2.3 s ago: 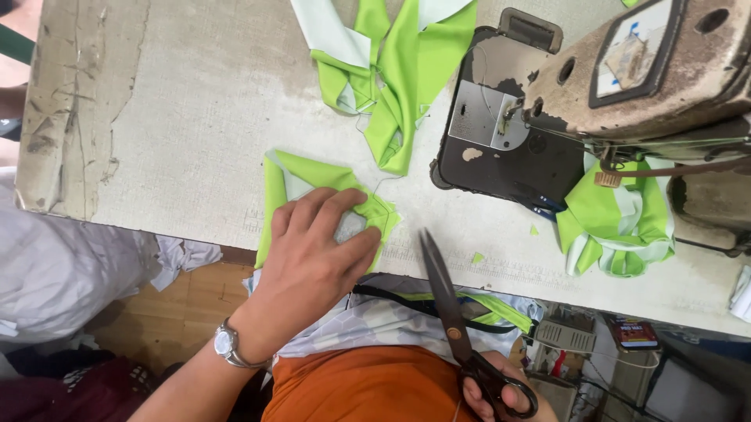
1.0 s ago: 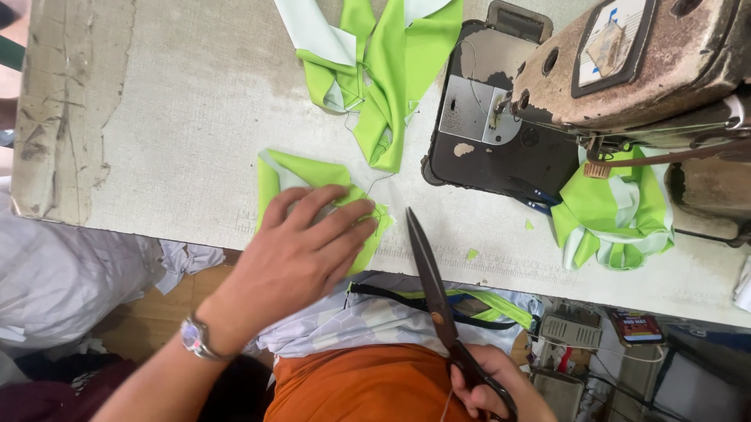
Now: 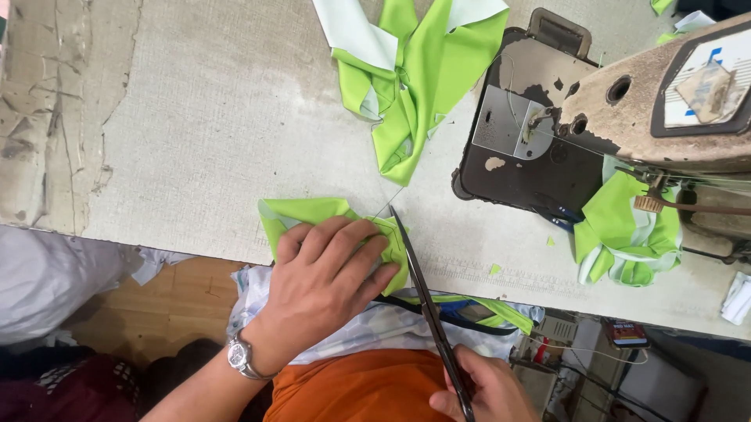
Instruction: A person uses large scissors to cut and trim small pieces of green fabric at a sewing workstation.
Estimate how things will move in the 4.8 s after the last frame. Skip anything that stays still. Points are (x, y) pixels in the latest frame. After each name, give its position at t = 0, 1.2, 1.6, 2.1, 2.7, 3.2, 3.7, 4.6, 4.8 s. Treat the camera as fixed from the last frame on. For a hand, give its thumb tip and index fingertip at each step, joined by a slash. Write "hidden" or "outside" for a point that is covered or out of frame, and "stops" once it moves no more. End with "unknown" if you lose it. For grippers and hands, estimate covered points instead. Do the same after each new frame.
large black scissors: (437, 328) (482, 296) (481, 294) (472, 293) (498, 302) (481, 353) (529, 374) (531, 329) (496, 332)
green and white fabric band: (333, 229) (324, 227) (326, 227) (328, 225) (336, 255) (450, 339) (506, 371) hidden hidden
green and white fabric band: (364, 61) (364, 61) (364, 61) (364, 61) (364, 61) (364, 61) (364, 61) (364, 61) (377, 147)
left hand: (398, 258)/(381, 242) (361, 268)/(384, 259) (363, 267)/(383, 259) (366, 266)/(384, 260) (377, 300)/(377, 280) (419, 344)/(454, 350) (483, 351)/(500, 378) (465, 278)/(489, 229) (419, 240)/(437, 207)
right hand: (429, 386)/(452, 391) (497, 374)/(541, 344) (498, 362)/(545, 346) (488, 376)/(525, 338) (500, 361)/(530, 363) outside/(502, 415) outside/(518, 408) (500, 378)/(509, 380) (483, 379)/(495, 382)

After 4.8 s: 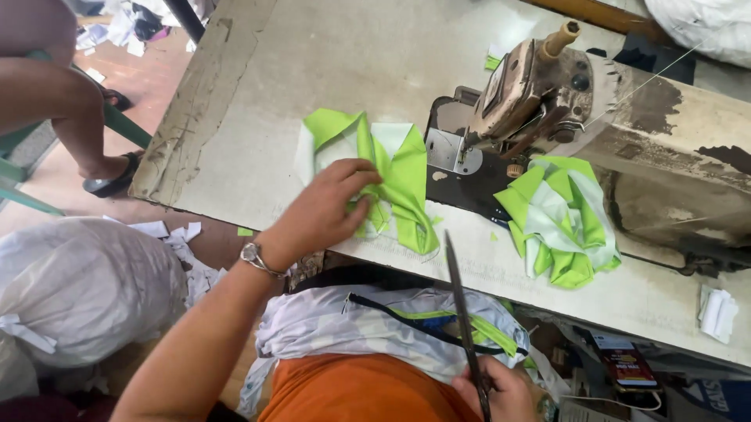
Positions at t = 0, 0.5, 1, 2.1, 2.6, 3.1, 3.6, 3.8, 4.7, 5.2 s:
large black scissors: (466, 331) (477, 269) (447, 343) (426, 307) (455, 311) (454, 315) (466, 319) (467, 320) (466, 341) (466, 351)
green and white fabric band: (352, 158) (316, 192) (308, 190) (304, 191) (301, 191) (300, 189) (300, 193) (303, 189) (354, 245) (367, 270)
green and white fabric band: (406, 182) (412, 165) stops
left hand: (371, 205)/(384, 187) (352, 249)/(359, 221) (363, 250)/(376, 232) (359, 254)/(370, 240) (348, 250)/(369, 247) (345, 245)/(366, 246) (357, 225)/(355, 212) (350, 227)/(351, 222) (360, 245)/(371, 221) (371, 262)/(383, 231)
right hand: (455, 375)/(468, 381) (479, 327)/(480, 332) (460, 407)/(462, 413) (425, 368)/(433, 379) (466, 380)/(504, 358) (463, 368)/(502, 364) (469, 385)/(505, 368) (472, 392)/(514, 369) (468, 416)/(522, 390) outside/(521, 404)

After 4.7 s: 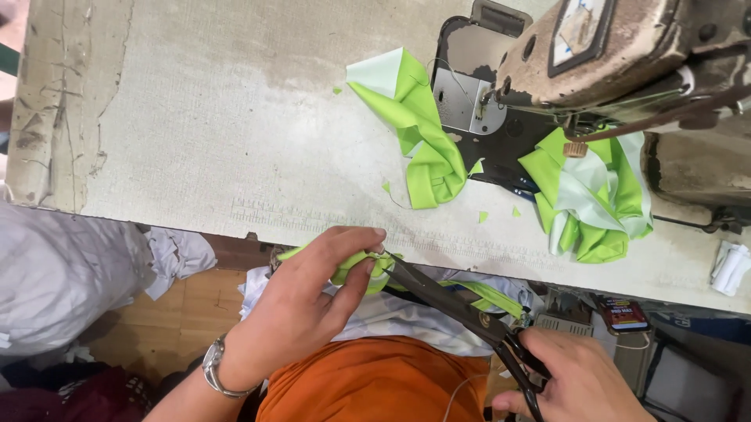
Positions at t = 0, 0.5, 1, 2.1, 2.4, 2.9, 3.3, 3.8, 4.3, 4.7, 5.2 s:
large black scissors: (479, 322) (479, 333) (471, 341) (532, 359) (534, 347) (538, 345) (541, 348) (527, 346) (523, 349) (539, 341) (602, 346)
green and white fabric band: (358, 267) (383, 309) (418, 345) (506, 353) (501, 352) (495, 345) (491, 338) (493, 329) (498, 333) (498, 329) (666, 231)
left hand: (366, 268)/(380, 237) (387, 301)/(401, 258) (413, 334)/(422, 270) (504, 344)/(539, 281) (508, 356)/(533, 278) (501, 356)/(526, 275) (500, 352)/(522, 271) (511, 336)/(510, 263) (505, 347)/(524, 271) (513, 333)/(527, 276) (600, 274)/(634, 276)
right hand: (486, 404)/(541, 374) (488, 417)/(539, 387) (477, 415)/(526, 395) outside/(564, 405) outside/(585, 392) (551, 419)/(603, 396) (553, 420)/(607, 399) (530, 408)/(577, 408) (525, 418)/(570, 399) (530, 403)/(555, 397) (566, 388)/(553, 400)

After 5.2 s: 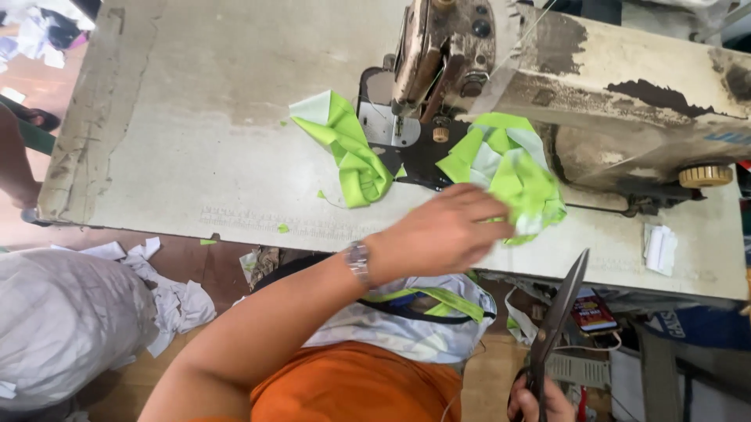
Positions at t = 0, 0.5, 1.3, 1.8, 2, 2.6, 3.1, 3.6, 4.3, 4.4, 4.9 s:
large black scissors: (548, 334) (453, 293) (413, 317) (405, 277) (412, 275) (390, 282) (394, 280) (391, 283) (388, 311) (386, 313) (381, 302)
green and white fabric band: (346, 147) (306, 177) (127, 251) (154, 131) (167, 139) (222, 166) (236, 200) (229, 189) stops
left hand: (487, 237)/(511, 234) (327, 238)/(323, 231) (192, 269)/(215, 248) (211, 149)/(202, 115) (265, 170)/(304, 135) (314, 228)/(309, 176) (290, 291)/(300, 269) (305, 228)/(307, 210) (324, 234)/(311, 215) (323, 235)/(311, 215) (321, 238)/(315, 230)
right hand: (519, 379)/(513, 397) (448, 347)/(453, 348) (435, 364)/(446, 367) (412, 327)/(420, 338) (419, 326)/(424, 335) (405, 330)/(413, 343) (403, 320)/(415, 334) (400, 329)/(417, 342) (428, 347)/(418, 380) (428, 349)/(418, 380) (420, 333)/(409, 363)

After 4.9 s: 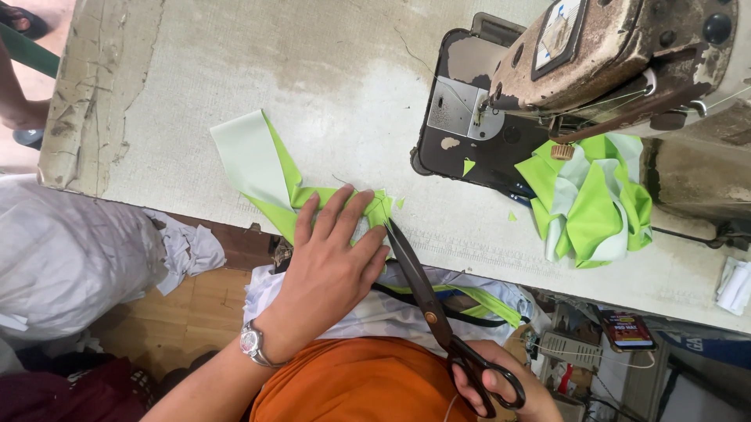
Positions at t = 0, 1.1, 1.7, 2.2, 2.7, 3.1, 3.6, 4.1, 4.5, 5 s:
large black scissors: (434, 314) (425, 312) (424, 300) (468, 292) (464, 287) (488, 294) (461, 273) (463, 266) (462, 279) (448, 314)
green and white fabric band: (287, 188) (281, 184) (275, 184) (278, 185) (276, 186) (281, 189) (281, 189) (280, 187) (280, 188) (332, 234)
left hand: (383, 246)/(377, 237) (376, 234)/(369, 214) (367, 235)/(365, 217) (347, 236)/(363, 234) (343, 237)/(362, 232) (342, 245)/(364, 236) (343, 245)/(363, 237) (343, 244)/(364, 237) (365, 263)/(362, 240) (339, 244)/(345, 228)
right hand: (484, 364)/(458, 382) (440, 376)/(438, 385) (424, 368)/(431, 370) (488, 367)/(521, 345) (482, 353)/(527, 333) (512, 362)/(544, 333) (486, 339)/(519, 305) (486, 322)/(527, 296) (475, 339)/(515, 322) (445, 373)/(465, 361)

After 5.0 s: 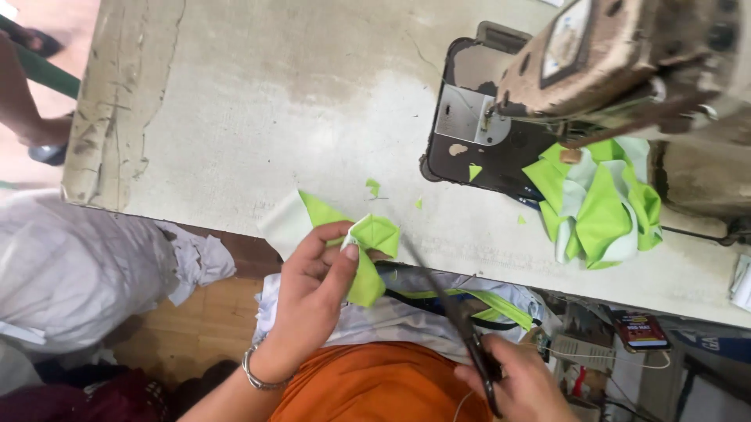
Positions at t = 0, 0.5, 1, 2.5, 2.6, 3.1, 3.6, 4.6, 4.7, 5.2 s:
large black scissors: (460, 316) (473, 336) (490, 335) (527, 329) (527, 331) (523, 325) (586, 261) (657, 209) stops
green and white fabric band: (346, 240) (409, 286) (421, 307) (411, 335) (412, 336) (407, 335) (295, 254) (133, 193) (159, 210) (269, 327)
left hand: (353, 250)/(359, 234) (386, 301)/(390, 290) (415, 320)/(404, 286) (418, 333)/(406, 292) (418, 333)/(409, 292) (418, 331)/(407, 286) (254, 222)/(292, 216) (120, 172)/(140, 154) (137, 180)/(162, 167) (290, 325)/(306, 304)
right hand: (459, 376)/(479, 363) (471, 393)/(505, 372) (488, 397)/(512, 376) (543, 369)/(589, 351) (541, 371)/(587, 352) (537, 370)/(579, 361) (581, 315)/(592, 311) (595, 256)/(596, 228) (528, 245)/(533, 220) (359, 235)/(340, 189)

